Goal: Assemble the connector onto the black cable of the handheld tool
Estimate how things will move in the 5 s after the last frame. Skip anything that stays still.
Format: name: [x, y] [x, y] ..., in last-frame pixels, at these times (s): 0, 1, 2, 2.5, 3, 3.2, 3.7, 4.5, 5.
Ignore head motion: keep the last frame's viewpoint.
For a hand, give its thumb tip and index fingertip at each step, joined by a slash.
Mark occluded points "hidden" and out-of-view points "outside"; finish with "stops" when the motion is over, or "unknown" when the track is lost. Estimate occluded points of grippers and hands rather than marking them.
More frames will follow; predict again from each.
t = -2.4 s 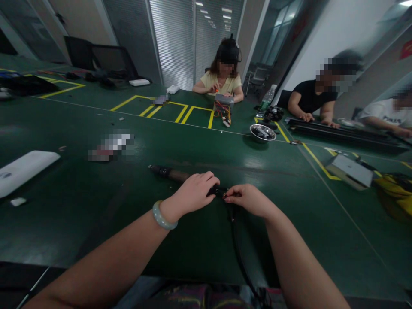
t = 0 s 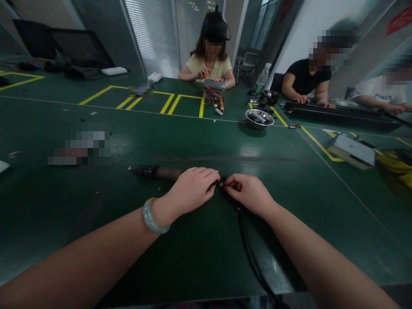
left hand: [215, 186]/[220, 180] [215, 182]/[218, 177] [213, 183]/[220, 178] [213, 183]/[216, 180] [213, 182]/[217, 178] [213, 182]/[218, 177] [213, 185]/[215, 183] stops
right hand: [227, 188]/[225, 187] [228, 181]/[226, 181] [225, 186]/[224, 184] [224, 187]/[221, 179] [224, 189]/[220, 178] [224, 189]/[219, 177] [227, 191]/[221, 184] [230, 192]/[226, 193] [228, 184]/[224, 182]

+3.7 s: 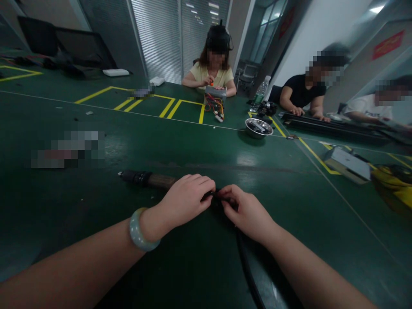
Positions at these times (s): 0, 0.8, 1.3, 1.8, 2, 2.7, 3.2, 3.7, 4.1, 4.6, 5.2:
small metal connector: [219, 197] [223, 204] [222, 194] [219, 201] [218, 201] [219, 202] [218, 199] stops
right hand: [226, 204]/[219, 196] [228, 205]/[224, 205] [226, 196]/[223, 193] [224, 203]/[223, 202] stops

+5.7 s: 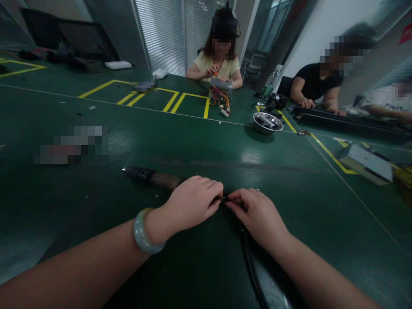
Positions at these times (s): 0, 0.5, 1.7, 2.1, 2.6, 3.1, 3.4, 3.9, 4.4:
right hand: [230, 204]/[229, 200] [229, 202]/[228, 202] [229, 199]/[229, 196] [230, 204]/[231, 201] [230, 200]/[231, 201] [227, 194]/[228, 196] stops

